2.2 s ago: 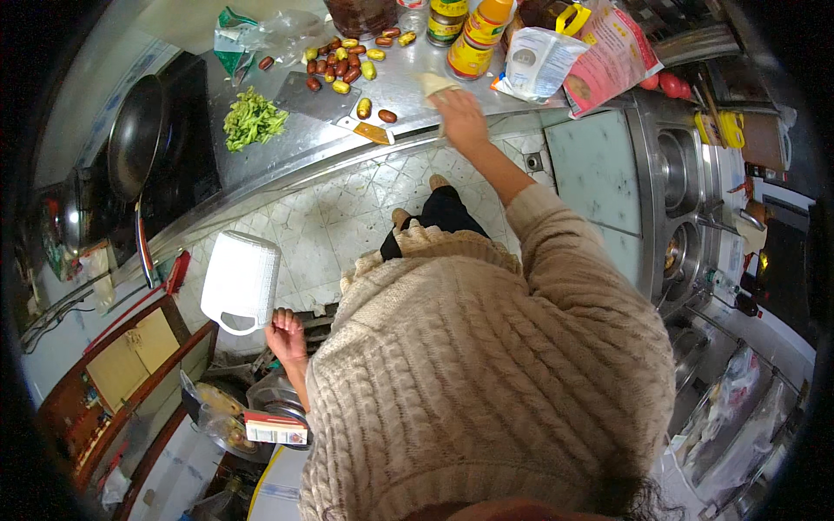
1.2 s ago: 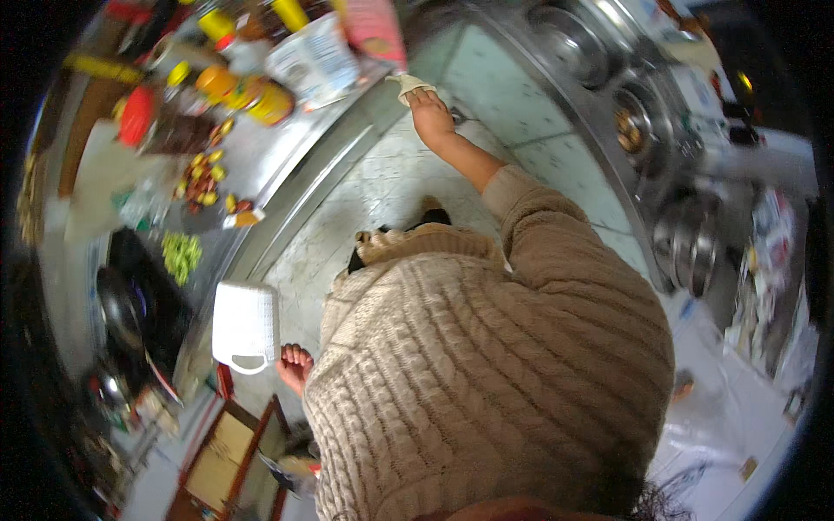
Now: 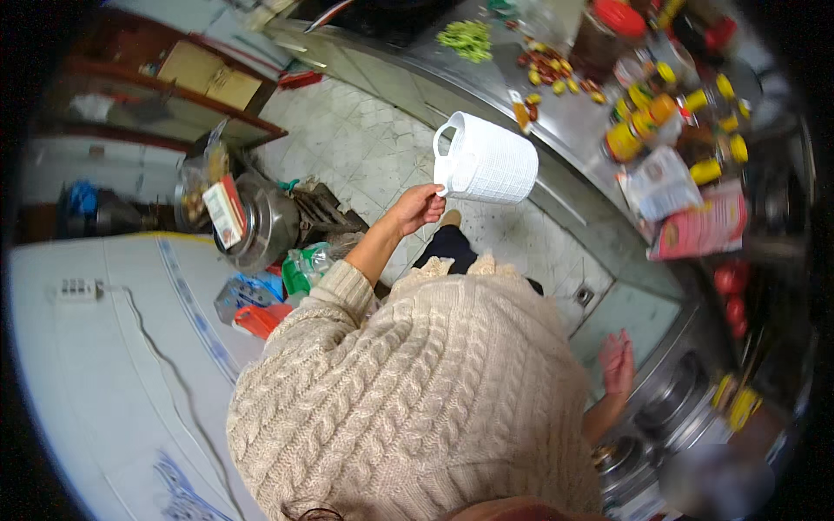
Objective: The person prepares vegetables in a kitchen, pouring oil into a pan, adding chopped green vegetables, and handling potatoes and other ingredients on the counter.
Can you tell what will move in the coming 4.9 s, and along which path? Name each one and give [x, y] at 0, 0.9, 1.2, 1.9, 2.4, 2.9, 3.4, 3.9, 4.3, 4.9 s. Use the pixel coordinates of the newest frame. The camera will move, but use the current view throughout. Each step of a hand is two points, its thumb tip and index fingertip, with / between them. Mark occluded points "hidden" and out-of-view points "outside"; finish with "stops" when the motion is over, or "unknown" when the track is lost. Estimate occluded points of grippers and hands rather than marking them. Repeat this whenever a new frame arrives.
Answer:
white plastic basket: [486, 159] [280, 126] [259, 89] [265, 30] [288, 0] stops
left hand: [441, 187]/[431, 198] [291, 154]/[290, 161] [268, 119]/[267, 123] [266, 49]/[265, 52] [275, 7]/[280, 11] [294, 83]/[293, 90] [395, 95]/[387, 106] [493, 118]/[479, 123] [587, 145]/[585, 139] [647, 150]/[647, 121]
right hand: [629, 343]/[619, 333] [508, 191]/[508, 193] [503, 187]/[501, 190] [472, 138]/[472, 143] [421, 188]/[421, 194] [399, 100]/[408, 100] [423, 213]/[431, 213] [478, 245]/[491, 244] [663, 192]/[675, 182] [678, 186]/[678, 187]

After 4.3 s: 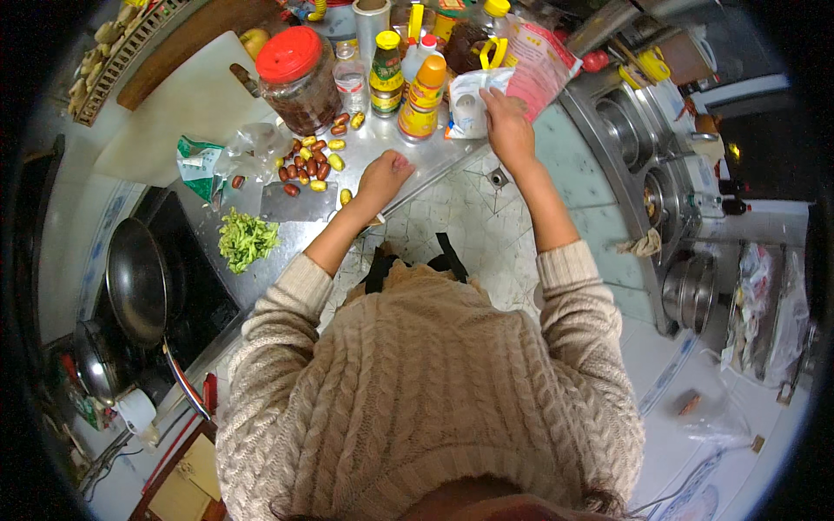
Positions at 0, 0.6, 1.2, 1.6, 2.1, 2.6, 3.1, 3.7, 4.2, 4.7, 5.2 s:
orange-capped yellow sauce bottle: [421, 100] [420, 85] [379, 111] [385, 115] stops
white seasoning pouch: [474, 104] [467, 116] [439, 100] stops
large cooking oil jug with yellow cap: [477, 44] [477, 44] [477, 44] [476, 42] [482, 44] [534, 46] [535, 102] [392, 250] [252, 402] [205, 385] [191, 366]
left hand: [410, 167]/[400, 164] [437, 103]/[403, 87] [397, 129]/[356, 120] [390, 149]/[385, 152] [396, 182]/[393, 186] [440, 156]/[424, 136] [513, 61]/[494, 40] [314, 261]/[284, 233] [222, 415]/[213, 375] [223, 388]/[213, 378] [202, 371]/[198, 372]
right hand: [491, 111]/[486, 93] [490, 91]/[490, 91] [473, 76]/[472, 72] [478, 50]/[470, 50] [489, 29]/[483, 35] [559, 28]/[558, 41] [526, 91]/[527, 104] [378, 228]/[398, 240] [234, 367]/[260, 368] [175, 334]/[194, 341] [179, 312]/[192, 322]

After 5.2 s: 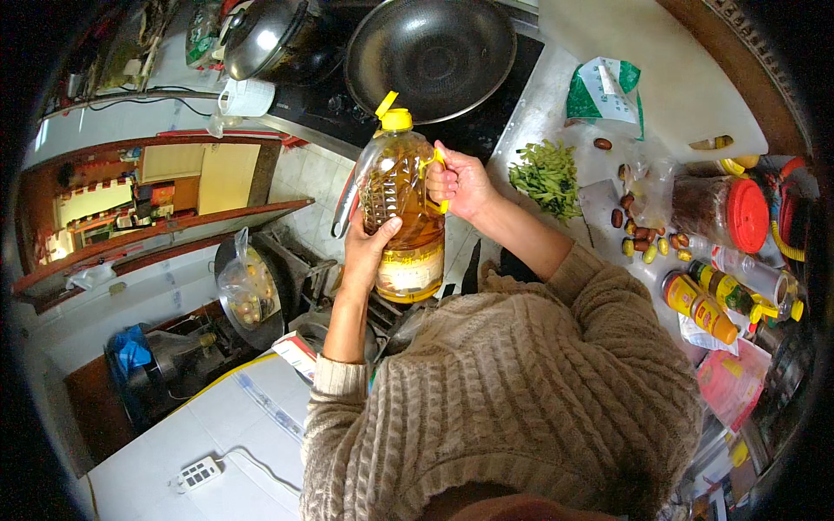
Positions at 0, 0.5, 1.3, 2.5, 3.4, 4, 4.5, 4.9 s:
large cooking oil jug with yellow cap: [403, 211] [402, 206] [402, 206] [416, 208] [616, 431] [709, 417] [747, 350] [747, 358]
left hand: [399, 218]/[383, 197] [400, 208]/[379, 188] [395, 203]/[381, 195] [394, 209]/[397, 181] [608, 435]/[652, 418] [627, 391]/[652, 374] [581, 361]/[597, 342] [528, 332]/[529, 331]
right hand: [441, 142]/[443, 168] [441, 141]/[441, 165] [442, 142]/[442, 164] [445, 141]/[442, 169] [648, 416]/[625, 416] [721, 420]/[713, 410] [758, 358]/[751, 345] [659, 342]/[665, 336]

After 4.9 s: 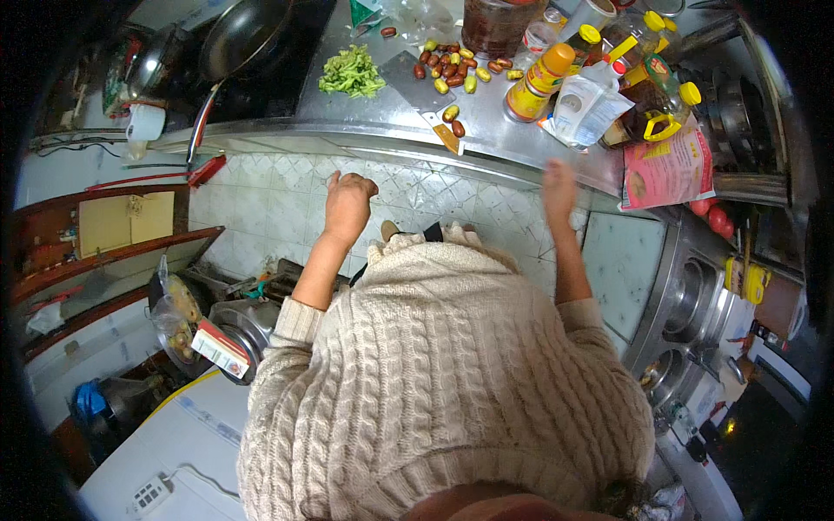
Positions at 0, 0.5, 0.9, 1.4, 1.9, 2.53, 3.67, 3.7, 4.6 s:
left hand: [369, 192]/[372, 193] [313, 232]/[305, 217] [295, 230]/[294, 222] [251, 198]/[262, 200] [220, 125]/[215, 129] [228, 119]/[222, 122] [282, 221]/[289, 221] stops
right hand: [549, 171]/[551, 162] [475, 124]/[476, 120] [426, 125]/[424, 119] [435, 136]/[437, 134] [453, 161]/[452, 160] [450, 173]/[447, 173] [301, 6]/[298, 11] [302, 6]/[300, 10] [396, 136]/[395, 131]

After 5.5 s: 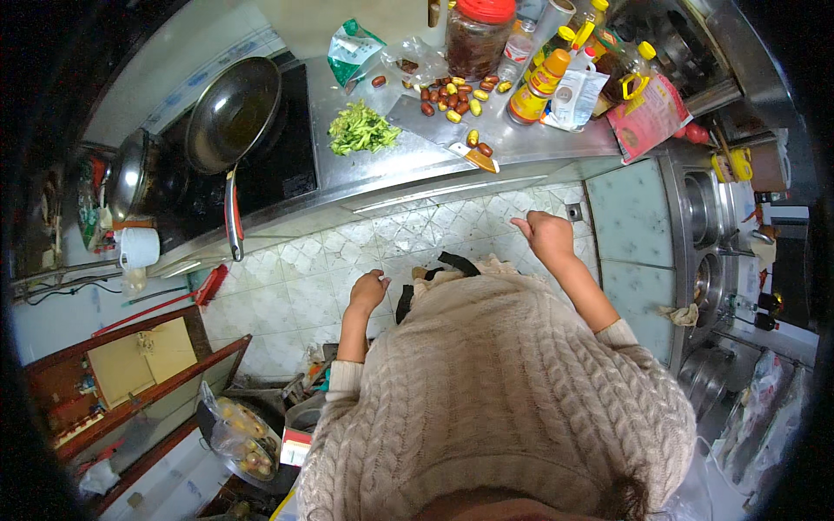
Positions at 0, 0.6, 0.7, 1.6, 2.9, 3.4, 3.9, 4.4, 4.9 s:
left hand: [388, 279]/[380, 274] [490, 229]/[483, 227] [511, 222]/[500, 222] [550, 231]/[559, 209] [443, 185]/[480, 174] [512, 155]/[549, 149] [659, 278]/[670, 268] [669, 277]/[684, 272] [620, 189]/[620, 178]
right hand: [521, 223]/[534, 223] [603, 261]/[603, 253] [611, 271]/[612, 264] [616, 270]/[617, 263] [394, 248]/[387, 232] [559, 197]/[558, 174] [649, 203]/[630, 198] [675, 233]/[662, 214] [680, 259]/[675, 249]

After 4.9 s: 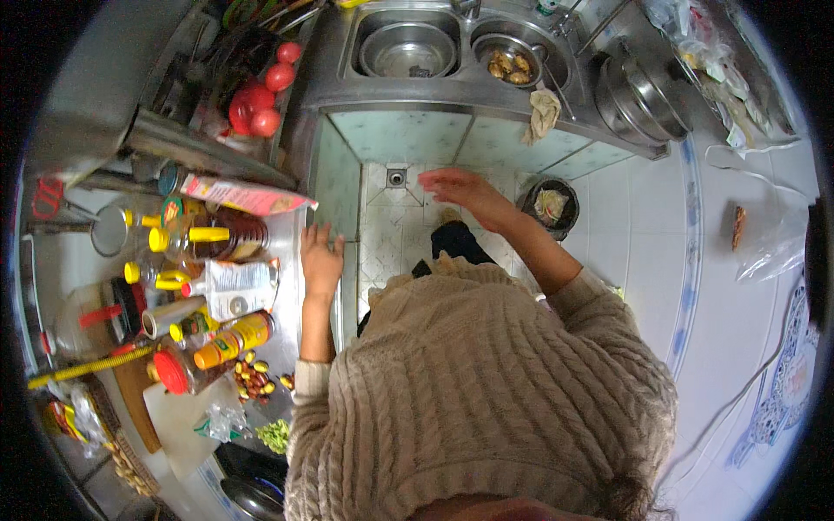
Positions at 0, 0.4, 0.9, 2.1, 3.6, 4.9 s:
bunch of brown food pieces: [509, 66] [509, 66] [499, 69] [490, 70] [505, 54] [505, 54]
left hand: [339, 237]/[328, 225] [348, 243]/[337, 234] [369, 220]/[359, 212] [388, 236]/[375, 231] [382, 180]/[371, 173] [420, 2]/[432, 9]
right hand: [437, 187]/[423, 181] [494, 86]/[497, 76] [497, 66]/[507, 55] [502, 88]/[499, 79] [473, 38]/[475, 34] [429, 22]/[428, 12]

